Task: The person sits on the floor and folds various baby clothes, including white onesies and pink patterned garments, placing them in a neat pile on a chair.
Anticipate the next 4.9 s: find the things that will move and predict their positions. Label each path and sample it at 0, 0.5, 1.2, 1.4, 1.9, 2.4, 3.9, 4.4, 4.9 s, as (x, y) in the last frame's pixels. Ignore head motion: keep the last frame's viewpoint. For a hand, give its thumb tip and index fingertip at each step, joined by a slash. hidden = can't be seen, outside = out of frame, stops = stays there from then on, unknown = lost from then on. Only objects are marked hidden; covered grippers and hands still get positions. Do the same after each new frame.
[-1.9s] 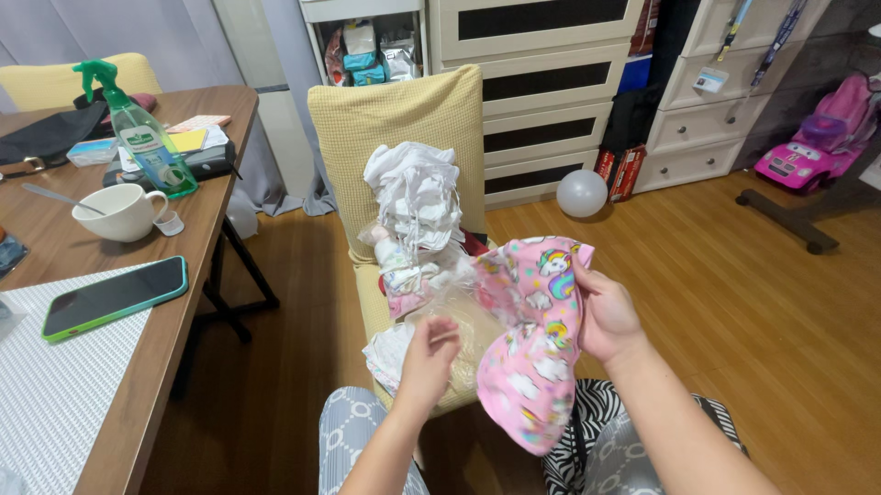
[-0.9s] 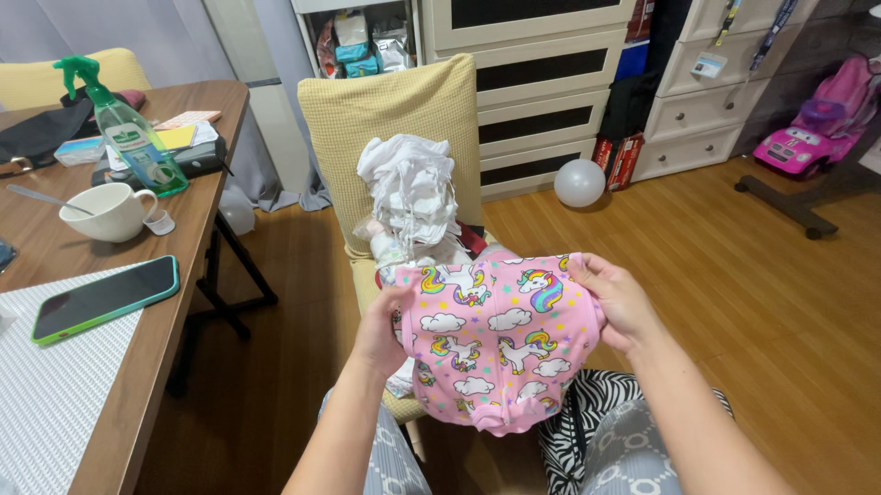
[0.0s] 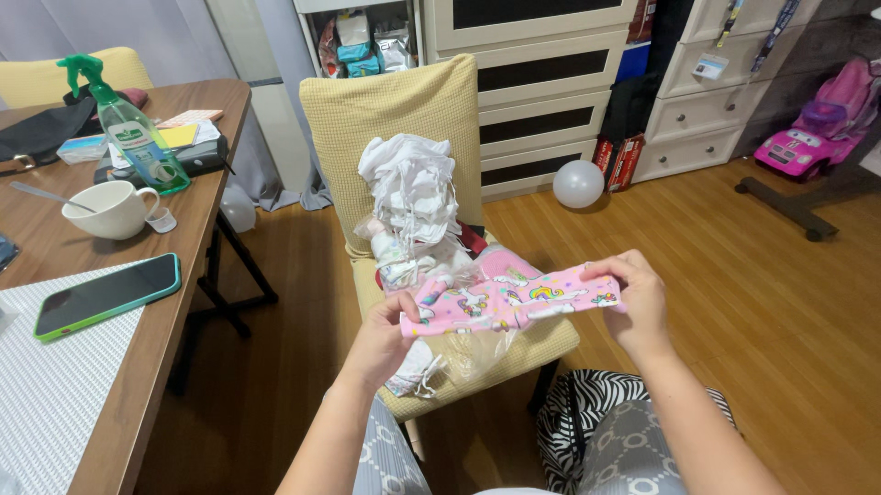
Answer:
pink unicorn-print cloth: (509, 300) (538, 334) (493, 341) (487, 344) (499, 296) (499, 323) (510, 344) (507, 348) (501, 357)
left hand: (427, 319)/(418, 318) (478, 328)/(510, 341) (418, 317)/(447, 289) (422, 315)/(457, 283) (412, 299)/(418, 284) (407, 287)/(407, 270) (438, 333)/(458, 329) (436, 332)/(455, 330) (431, 343)/(462, 333)
right hand: (591, 284)/(584, 273) (576, 276)/(571, 263) (609, 353)/(598, 353) (541, 352)/(518, 344) (580, 273)/(572, 264) (602, 261)/(586, 248) (564, 331)/(551, 324) (561, 333)/(547, 328) (552, 328)/(544, 315)

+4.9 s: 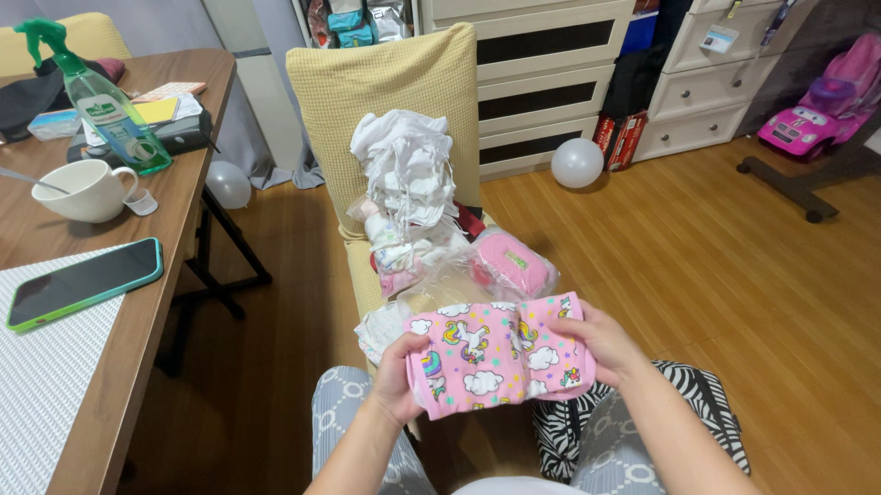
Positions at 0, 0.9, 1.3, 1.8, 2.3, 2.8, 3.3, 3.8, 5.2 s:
pink unicorn-print cloth: (498, 355) (489, 369) (362, 344) (394, 329) stops
clear plastic bag of baby items: (485, 278) (485, 278) (440, 253) (439, 244) (468, 245) (480, 269) (477, 269) (477, 280) (476, 286)
pink lace-trimmed bonnet: (513, 263) (513, 263) (513, 263) (513, 263) (513, 263) (505, 270) (469, 277) (468, 278) (395, 321)
left hand: (426, 336)/(457, 326) (473, 369)/(480, 359) (350, 358)/(354, 347) (396, 346)/(344, 333) (484, 306)/(483, 298) (500, 291)/(483, 292) (441, 282)/(438, 272) (445, 281)/(446, 272) (383, 338)/(394, 326)
right hand: (551, 320)/(543, 306) (498, 355)/(493, 345) (478, 337)/(479, 324) (465, 323)/(481, 284) (480, 311)/(478, 309) (524, 289)/(528, 271) (522, 298)/(528, 294) (536, 302)/(534, 291) (482, 328)/(476, 319)

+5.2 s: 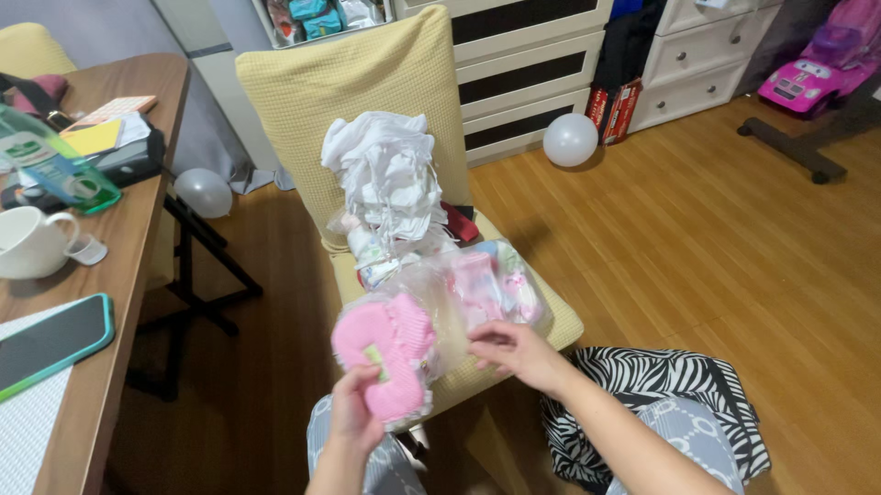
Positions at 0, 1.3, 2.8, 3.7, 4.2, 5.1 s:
clear plastic bag of baby items: (471, 296) (471, 296) (465, 292) (476, 287) (447, 306) (447, 306)
pink lace-trimmed bonnet: (384, 355) (477, 403) (523, 357) (525, 359) (540, 334) (537, 373)
red and pink baby mittens bunch: (472, 285) (472, 285) (471, 293) (413, 308) (349, 332) (442, 401)
left hand: (374, 367)/(385, 352) (471, 435)/(466, 388) (460, 295)/(455, 294) (407, 312)/(399, 317) (344, 334)/(356, 329) (435, 372)/(449, 347)
right hand: (479, 350)/(473, 337) (465, 395)/(474, 356) (528, 367)/(508, 320) (528, 368)/(515, 341) (547, 340)/(558, 312) (543, 353)/(532, 342)

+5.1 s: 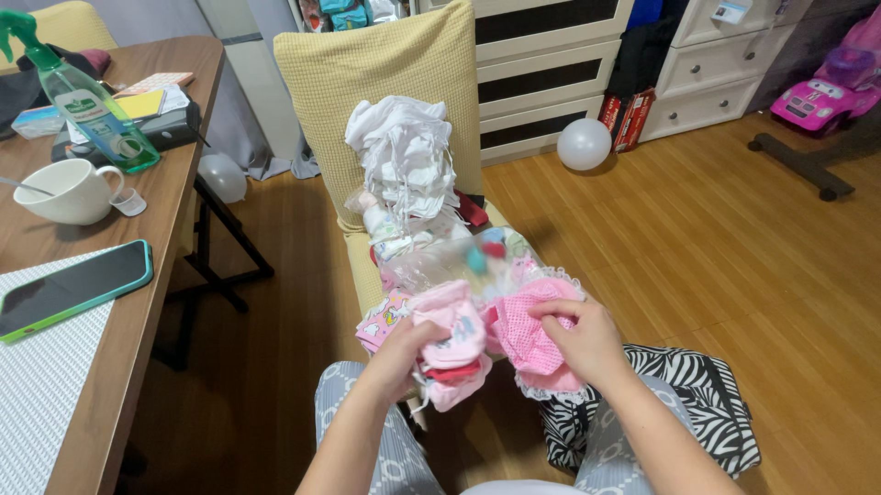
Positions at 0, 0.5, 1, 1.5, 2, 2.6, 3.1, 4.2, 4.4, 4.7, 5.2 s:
pink lace-trimmed bonnet: (537, 334) (525, 348) (521, 367) (520, 364) (524, 360) (519, 348) (524, 361) (521, 373) stops
red and pink baby mittens bunch: (449, 344) (480, 311) (485, 319) (486, 316) (467, 322) (437, 326) (456, 350) (454, 357) (456, 360) (482, 347) (477, 351)
white baby mittens with strings: hidden (511, 290) (522, 292) (526, 292) (528, 300) (543, 294) (534, 296) (509, 300) (504, 299) stops
left hand: (442, 330)/(455, 313) (497, 337)/(480, 278) (486, 326)/(486, 284) (465, 299)/(458, 302) (452, 313)/(460, 292) (412, 296)/(435, 284) (478, 311)/(479, 303) (471, 306)/(480, 305) (485, 327)/(486, 317) (509, 345)/(490, 315) (515, 344)/(481, 326)
right hand: (543, 322)/(534, 312) (507, 331)/(506, 301) (526, 316)/(508, 322) (521, 316)/(517, 316) (528, 312)/(515, 307) (550, 309)/(533, 301) (543, 309)/(523, 302) (548, 311)/(518, 314) (529, 318)/(512, 319) (522, 328)/(515, 322) (530, 325)/(510, 320)

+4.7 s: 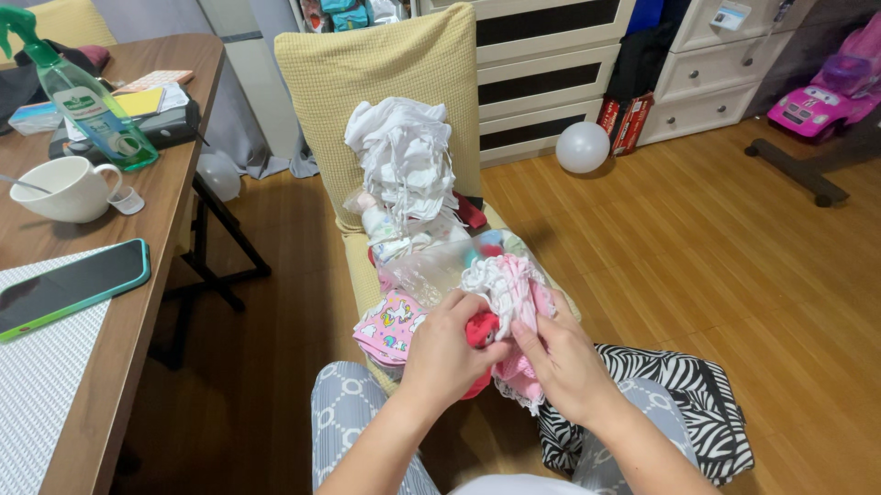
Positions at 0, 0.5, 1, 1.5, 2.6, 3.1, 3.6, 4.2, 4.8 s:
pink lace-trimmed bonnet: (520, 368) (521, 374) (523, 373) (527, 380) (546, 363) (523, 382) (526, 374) (528, 388) (527, 397)
red and pink baby mittens bunch: (479, 346) (474, 350) (465, 361) (466, 372) (421, 396) (457, 370) (442, 350) (451, 359) (422, 360)
white baby mittens with strings: (501, 293) (499, 295) (496, 300) (492, 300) (469, 335) (515, 307) (500, 304) (502, 316) (488, 321)
left hand: (506, 345)/(487, 314) (512, 344)/(478, 326) (490, 332)/(484, 321) (506, 343)/(503, 336) (435, 352)/(475, 314) (498, 324)/(498, 316) (474, 304)/(442, 286) (489, 342)/(476, 322) (458, 300)/(466, 310)
right hand: (519, 328)/(512, 322) (527, 325)/(508, 320) (531, 329)/(516, 325) (514, 337)/(523, 318) (544, 313)/(538, 310) (523, 322)/(513, 300) (542, 319)/(528, 309) (533, 328)/(521, 321) (534, 326)/(513, 323)

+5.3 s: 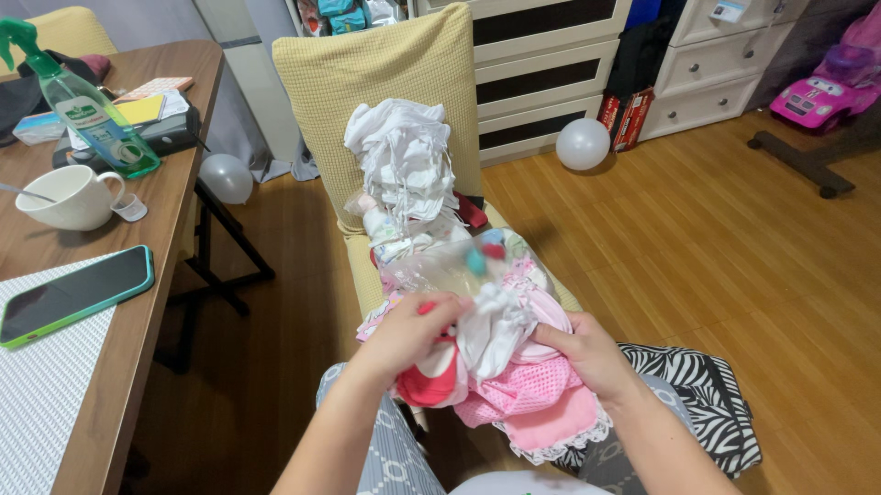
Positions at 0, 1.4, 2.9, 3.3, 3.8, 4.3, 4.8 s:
pink lace-trimmed bonnet: (534, 399) (541, 398) (537, 397) (539, 399) (537, 394) (536, 400) (525, 359)
red and pink baby mittens bunch: (431, 368) (445, 378) (393, 358) (461, 382) (434, 382) (474, 383) (440, 365)
white baby mittens with strings: (493, 329) (477, 327) (437, 319) (496, 333) (490, 331) (492, 321) (470, 301)
left hand: (466, 303)/(475, 314) (459, 316)/(472, 324) (434, 305)/(437, 315) (493, 346)/(472, 342) (470, 337)/(470, 321) (514, 376)/(481, 350) (456, 315)/(467, 303)
right hand: (533, 328)/(517, 326) (521, 331)/(512, 328) (536, 336)/(521, 339) (519, 342)/(512, 336) (530, 332)/(519, 326) (512, 351)/(512, 339) (523, 308)/(515, 299)

